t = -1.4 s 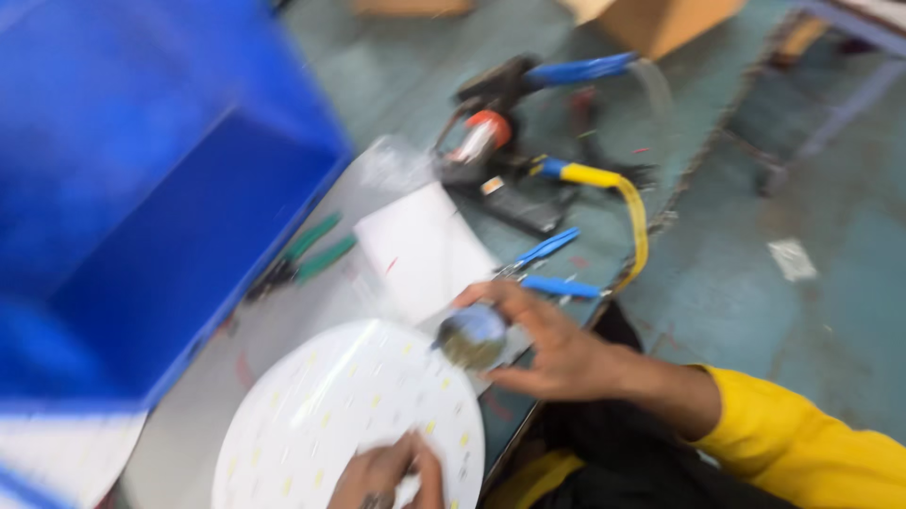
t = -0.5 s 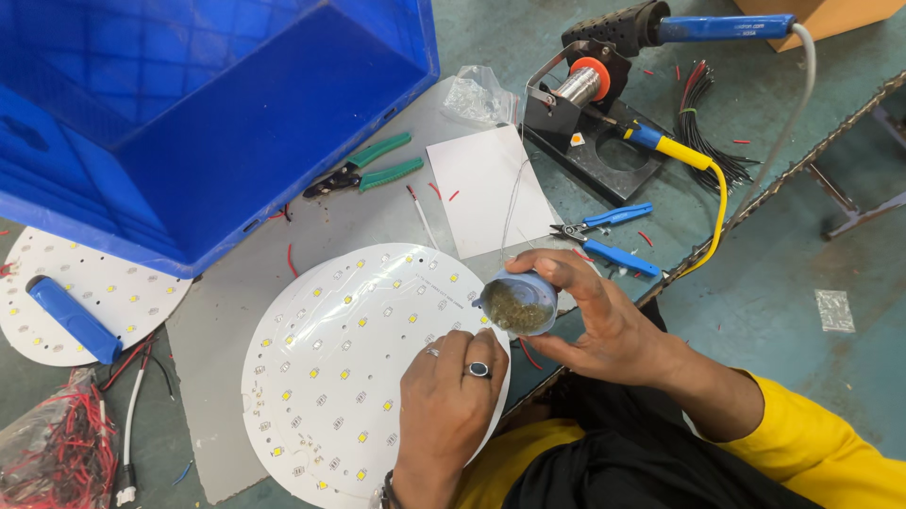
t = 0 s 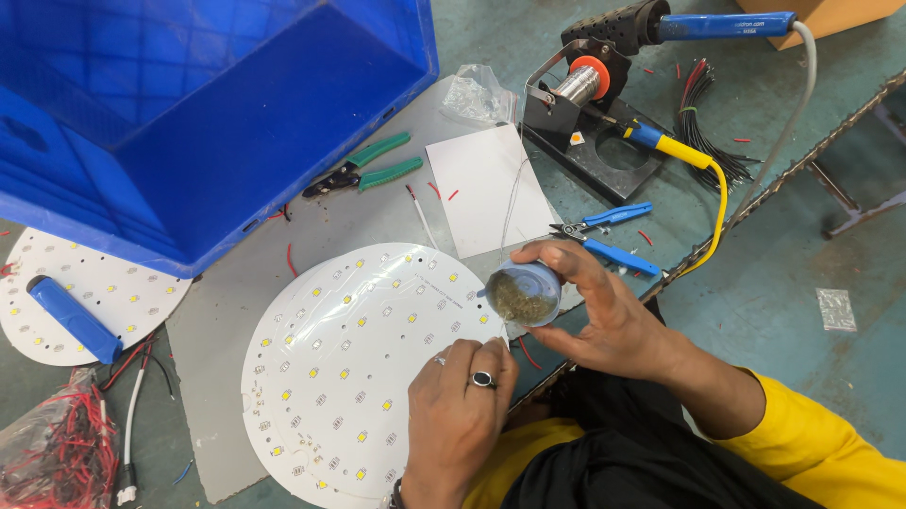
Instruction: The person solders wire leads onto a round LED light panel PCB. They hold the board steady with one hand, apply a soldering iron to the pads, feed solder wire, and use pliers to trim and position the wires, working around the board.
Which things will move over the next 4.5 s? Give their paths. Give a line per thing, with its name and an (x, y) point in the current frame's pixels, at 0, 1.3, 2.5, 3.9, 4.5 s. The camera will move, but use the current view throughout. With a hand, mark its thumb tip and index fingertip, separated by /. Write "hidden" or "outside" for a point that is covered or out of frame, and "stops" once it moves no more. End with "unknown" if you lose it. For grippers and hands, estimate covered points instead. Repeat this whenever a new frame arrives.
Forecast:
small blue flux cup: (524, 294) (536, 294) (518, 218) (512, 210) (512, 210)
left hand: (503, 352)/(494, 347) (486, 336)/(492, 342) (443, 372)/(444, 372) outside outside
right hand: (530, 332)/(546, 253) (544, 337)/(568, 233) (515, 256)/(529, 157) (464, 371)/(447, 347) (464, 369)/(447, 342)

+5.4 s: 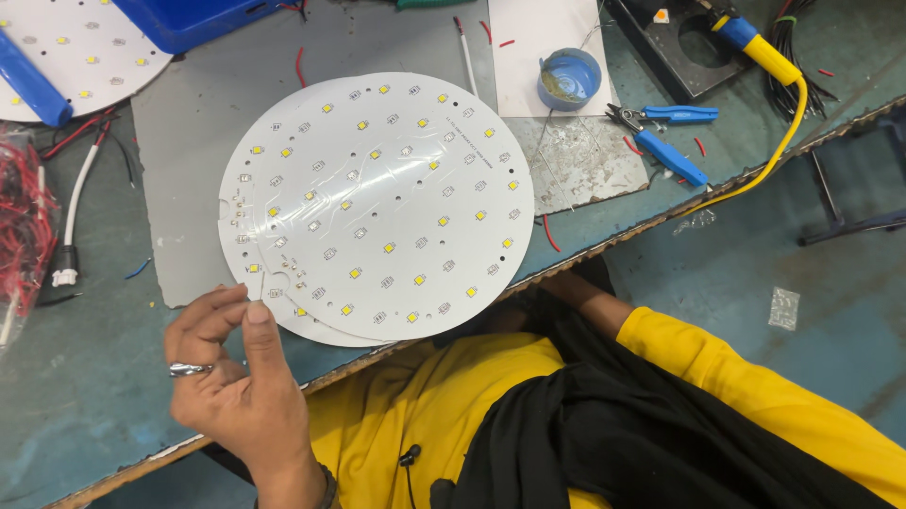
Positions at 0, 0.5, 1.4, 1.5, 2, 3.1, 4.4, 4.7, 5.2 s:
short thin solder wire: (262, 286) (266, 297) (267, 303) (265, 306) (258, 316) stops
left hand: (261, 305)/(261, 316) (268, 318)/(269, 327) (268, 326)/(265, 339) (264, 327)/(264, 339) (257, 339)/(259, 354) (251, 339)/(252, 350) (253, 328)/(254, 343) (258, 329)/(257, 341) (251, 332)/(246, 343)
right hand: (473, 262)/(466, 226) (477, 265)/(472, 227) (481, 261)/(473, 230) (484, 257)/(476, 229) (484, 263)/(481, 232) (487, 265)/(479, 232) (482, 272)/(478, 236) (477, 280)/(475, 240) (485, 269)/(480, 234)

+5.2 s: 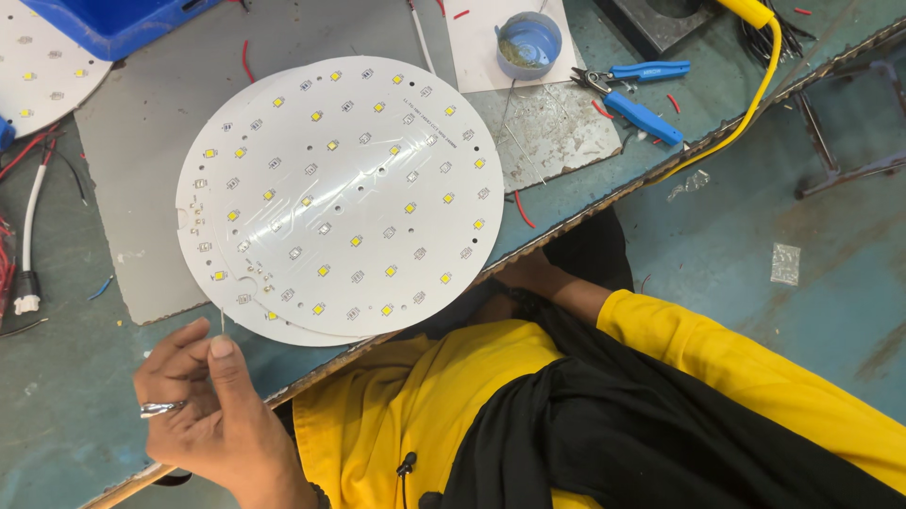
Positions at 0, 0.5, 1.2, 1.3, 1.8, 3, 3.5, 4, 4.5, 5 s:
blue-handled soldering iron: hidden hidden hidden hidden hidden outside (793, 107) (758, 96) (687, 80) (763, 98)
short thin solder wire: (222, 321) (229, 319) hidden hidden hidden hidden hidden hidden (358, 330) hidden
round white LED panel: (355, 195) (355, 195) (355, 195) (355, 195) (344, 196) (351, 215) (341, 203) stops
left hand: (219, 341)/(217, 352) (226, 338)/(224, 349) (246, 337)/(228, 358) (256, 339)/(236, 361) (311, 334)/(303, 332) (367, 356)/(362, 336) unknown
right hand: (472, 254)/(462, 219) (470, 250)/(468, 210) (470, 258)/(465, 225) (476, 261)/(470, 232) (534, 325)/(512, 313) outside (826, 80)/(804, 100) (791, 66)/(756, 82) (672, 66)/(668, 71) (750, 87)/(747, 88)

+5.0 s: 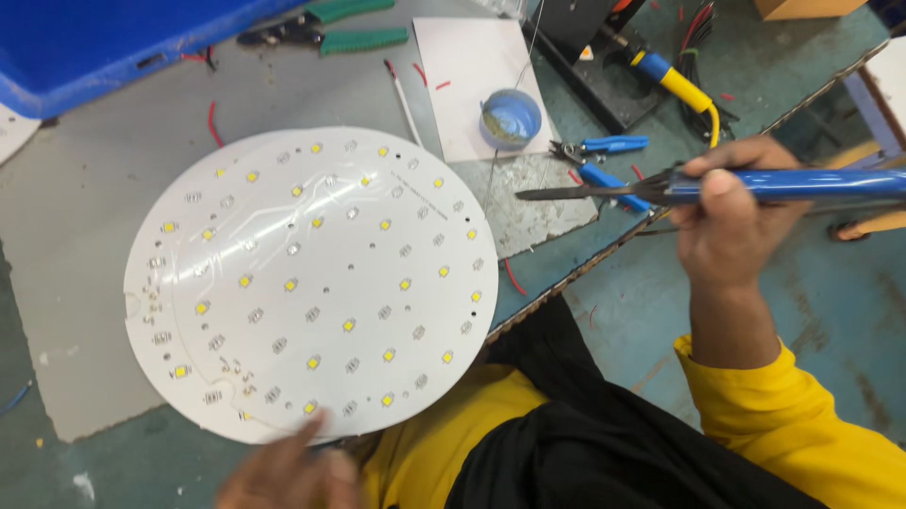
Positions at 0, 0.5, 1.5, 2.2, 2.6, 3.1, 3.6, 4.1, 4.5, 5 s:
blue-handled soldering iron: (729, 185) (791, 259) (683, 173) (656, 178) (652, 176) (653, 169) (695, 155) (664, 181) (641, 185) (600, 217)
short thin solder wire: hidden hidden hidden (355, 330) (357, 330) (357, 330) (345, 375) (354, 365) (381, 373) (353, 381)
left hand: (359, 447)/(350, 445) (414, 380)/(396, 393) (382, 408)/(378, 412) (343, 353)/(336, 355) (347, 352)/(343, 358) (347, 353)/(344, 361) (332, 401)/(328, 399) (334, 387)/(329, 379) (362, 391)/(354, 384) (341, 403)/(333, 403)
right hand: (719, 177)/(713, 174) (835, 260)/(812, 263) (658, 160)/(650, 169) (622, 170)/(621, 169) (611, 176)/(612, 177) (614, 167)/(612, 171) (699, 139)/(686, 151) (690, 170)/(671, 186) (657, 173)/(641, 183) (600, 209)/(589, 209)

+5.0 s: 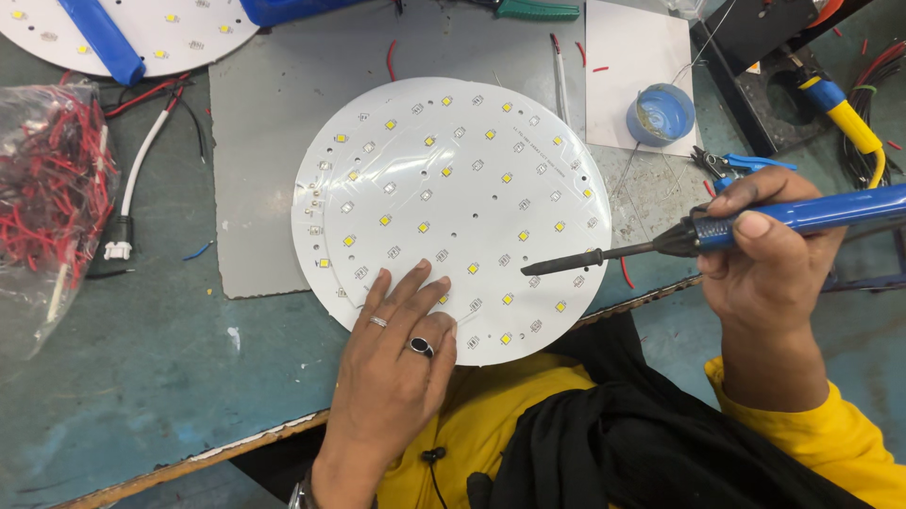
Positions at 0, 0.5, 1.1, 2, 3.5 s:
blue-handled soldering iron: (750, 226) (744, 249) (696, 322) (666, 370) (690, 353)
short thin solder wire: (464, 317) (463, 354) (465, 352) hidden hidden
left hand: (450, 333)/(443, 331) (447, 369)/(441, 367) (454, 367)/(444, 369) stops
right hand: (756, 217)/(737, 216) (746, 241)/(731, 240) (657, 332)/(656, 303) (602, 375)/(605, 355) (624, 362)/(627, 335)

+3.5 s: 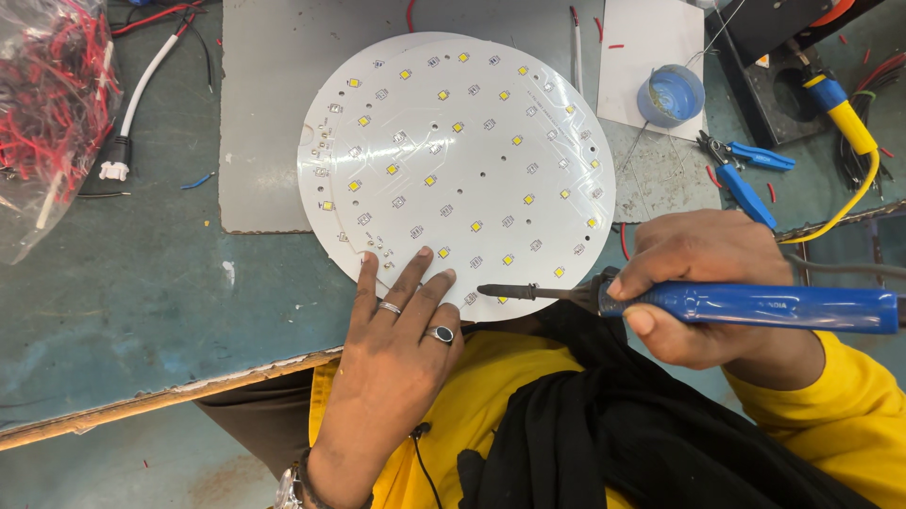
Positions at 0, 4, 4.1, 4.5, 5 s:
blue-handled soldering iron: (694, 301) hidden hidden outside outside
left hand: (451, 326)/(441, 320) (283, 266)/(264, 258) (418, 250)/(406, 240) (443, 256)/(437, 245) (448, 294)/(446, 274)

